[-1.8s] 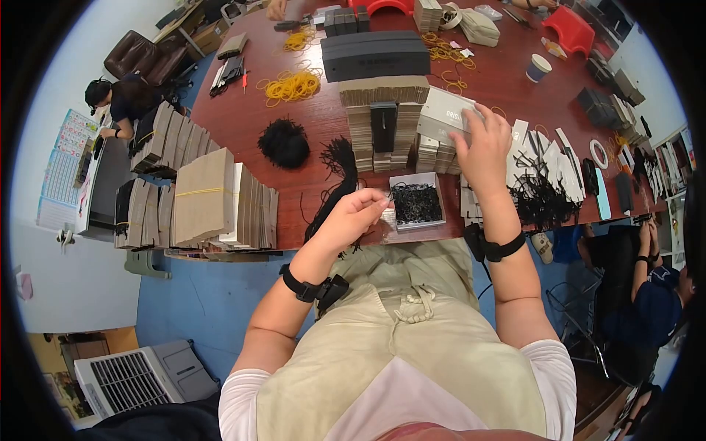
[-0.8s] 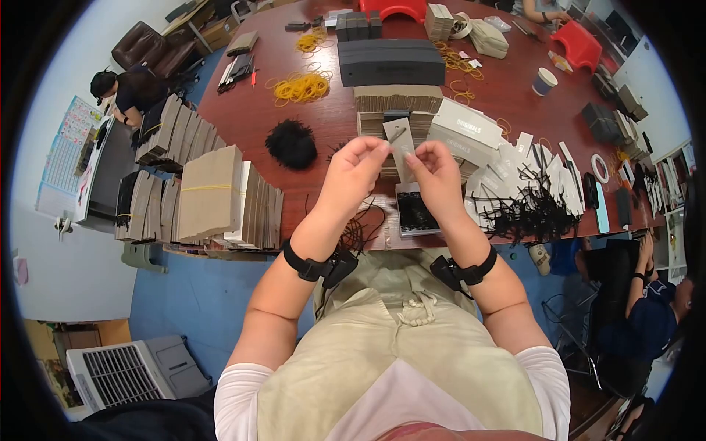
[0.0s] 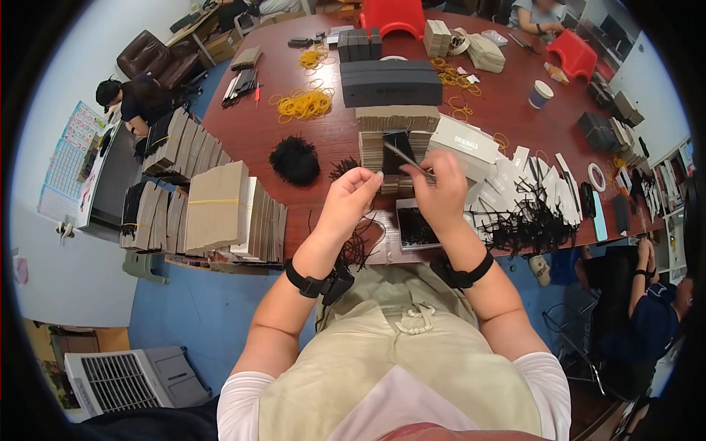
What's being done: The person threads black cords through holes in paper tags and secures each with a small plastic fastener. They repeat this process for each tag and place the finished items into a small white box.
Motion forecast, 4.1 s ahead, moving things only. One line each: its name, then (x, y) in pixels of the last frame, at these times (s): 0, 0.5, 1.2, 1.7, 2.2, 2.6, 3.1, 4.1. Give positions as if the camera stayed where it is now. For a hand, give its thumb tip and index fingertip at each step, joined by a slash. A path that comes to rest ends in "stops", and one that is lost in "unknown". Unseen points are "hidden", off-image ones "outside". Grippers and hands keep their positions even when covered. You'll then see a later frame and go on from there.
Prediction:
grey paper tag: (409, 161) (387, 189) (400, 192) (381, 221) (390, 234) (385, 230) (390, 230) (511, 180)
black cord: (385, 168) (387, 185) (403, 182) (386, 196) (404, 206) (396, 220) (405, 221) (534, 206)
left hand: (378, 177)/(378, 183) (382, 200)/(386, 202) (351, 201)/(354, 192) (383, 215)/(384, 196) (394, 232)/(391, 204) (395, 241)/(393, 212) (403, 237)/(400, 208) (381, 240)/(377, 236)
right hand: (409, 168)/(425, 167) (395, 165)/(393, 167) (427, 175)/(408, 162) (393, 197)/(386, 184) (422, 185)/(421, 177) (399, 220)/(410, 229) (411, 225)/(422, 239) (535, 194)/(539, 192)

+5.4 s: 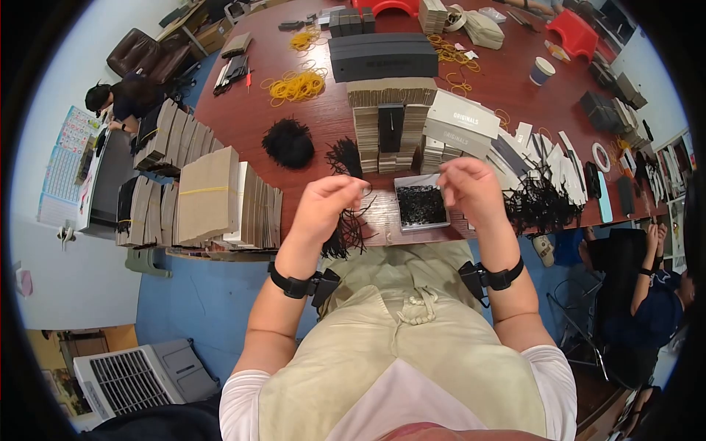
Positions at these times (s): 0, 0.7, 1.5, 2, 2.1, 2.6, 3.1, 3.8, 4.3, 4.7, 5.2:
black cord: (397, 182) (400, 202) (394, 195) (388, 196) (388, 195) (392, 197) (395, 194) (398, 187) (390, 209) (395, 195) (394, 194)
left hand: (353, 189)/(363, 183) (399, 225)/(399, 222) (388, 203)/(389, 202) (385, 198)/(385, 198) (386, 198)/(385, 197) (389, 199)/(389, 198) (389, 201)/(390, 201) (397, 193)/(399, 192) (380, 208)/(380, 205) (381, 177)/(378, 167) (388, 195)/(390, 195)
right hand: (450, 176)/(441, 166) (407, 187)/(399, 193) (414, 206)/(411, 197) (425, 202)/(419, 195) (425, 199)/(419, 189) (411, 188)/(412, 178) (403, 192)/(395, 180) (407, 188)/(402, 181) (401, 204)/(401, 201) (397, 194)/(399, 192) (399, 191)/(402, 192)

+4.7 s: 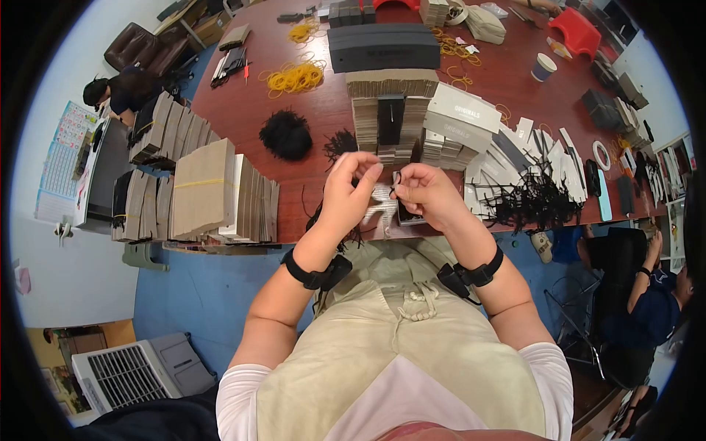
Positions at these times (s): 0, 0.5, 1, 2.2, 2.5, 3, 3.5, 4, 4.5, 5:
grey paper tag: (467, 107) (467, 107) (467, 107) (467, 107) (467, 107) (467, 107) (467, 107) (467, 107) (454, 106) (410, 128)
black cord: (394, 189) (393, 188) (393, 182) (390, 176) (388, 180) (389, 187) (389, 194) (391, 211) (397, 210) (378, 181)
left hand: (380, 170)/(377, 160) (387, 188)/(388, 188) (384, 188)/(386, 178) (380, 179)/(384, 180) (378, 177)/(381, 181) (381, 183)/(383, 188) (383, 190)/(380, 195) (384, 188)/(385, 200) (396, 202)/(399, 211) (380, 191)/(397, 174)
right hand: (396, 188)/(399, 186) (398, 184)/(401, 185) (402, 180)/(408, 181) (402, 178)/(406, 178) (401, 184)/(394, 174) (398, 190)/(396, 187) (399, 193)/(398, 191) (409, 206)/(407, 198) (461, 119)/(470, 103) (425, 132)/(428, 130)

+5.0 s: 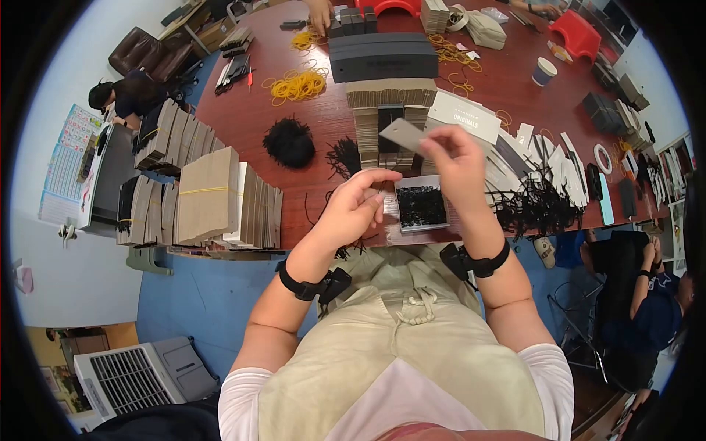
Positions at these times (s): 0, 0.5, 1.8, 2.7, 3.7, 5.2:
grey paper tag: (409, 137) (398, 135) (382, 160) (370, 203) (384, 217) (512, 165)
black cord: (378, 189) (376, 166) (379, 158) (387, 169) (398, 192) (533, 183)
left hand: (380, 199)/(397, 182) (375, 177)/(392, 155) (366, 187)/(369, 186) (357, 183)/(368, 167) (391, 219)/(391, 189) (373, 240)/(370, 234)
right hand: (424, 140)/(428, 138) (403, 143)/(416, 133) (390, 143)/(385, 144) (390, 175)/(382, 153) (424, 158)/(414, 159) (527, 180)/(528, 187)

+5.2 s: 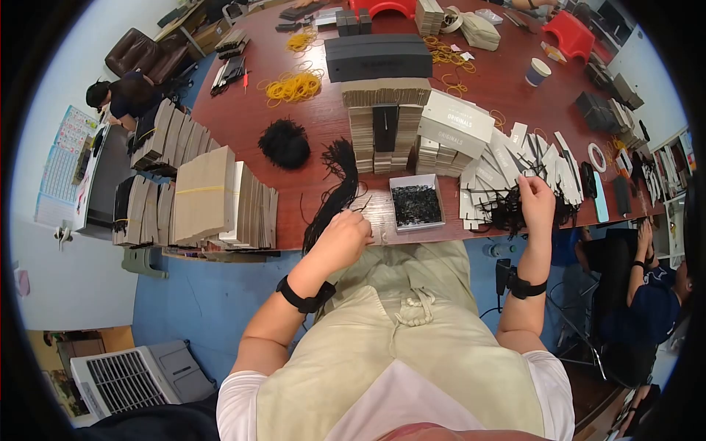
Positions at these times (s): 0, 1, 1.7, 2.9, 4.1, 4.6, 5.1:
black cord: (359, 209) (331, 187) (382, 187) (374, 188) (386, 189) (388, 191) (385, 185)
left hand: (369, 239)/(365, 233) (315, 185)/(320, 181) (377, 198)/(380, 198) (371, 188)/(372, 189) (382, 191)/(384, 191) (383, 195)/(384, 192) (377, 187)/(380, 187)
right hand: (521, 178)/(522, 185) (476, 153)/(469, 148) (392, 189)/(388, 182) (407, 213)/(407, 205) (408, 183)/(412, 174) (401, 182)/(401, 178) (397, 190)/(393, 180)

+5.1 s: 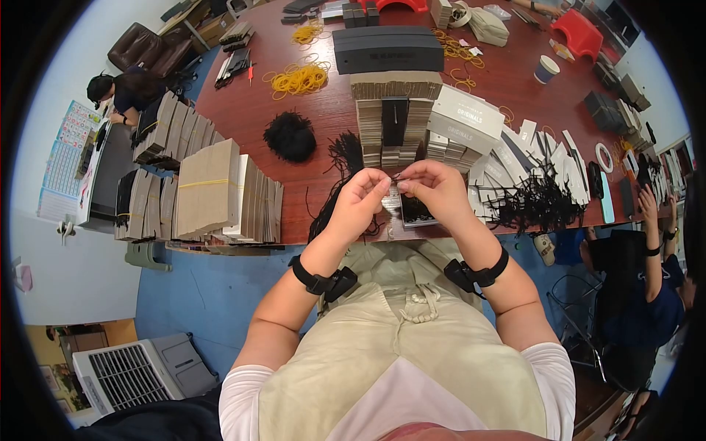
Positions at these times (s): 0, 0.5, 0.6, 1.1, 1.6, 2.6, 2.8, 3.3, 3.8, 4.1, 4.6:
black cord: (394, 180) (393, 186) (392, 186) (387, 201) (400, 192) (397, 193) (396, 184) (409, 184) (405, 183) (389, 187) (392, 196)
left hand: (386, 182)/(388, 182) (388, 186)/(390, 187) (388, 186)/(390, 188) (379, 198)/(376, 195) (392, 195)/(393, 187) (385, 195)/(387, 192) (387, 191)/(389, 178) (391, 197)/(391, 191) (387, 190)/(392, 186) (382, 191)/(384, 188) (382, 200)/(385, 197)
right hand: (405, 185)/(402, 175) (400, 184)/(391, 171) (401, 183)/(394, 173) (399, 197)/(400, 194) (404, 194)/(404, 188) (398, 193)/(405, 192) (402, 186)/(410, 185) (404, 190)/(409, 189) (403, 190)/(410, 188) (416, 179)/(417, 165) (405, 200)/(400, 192)

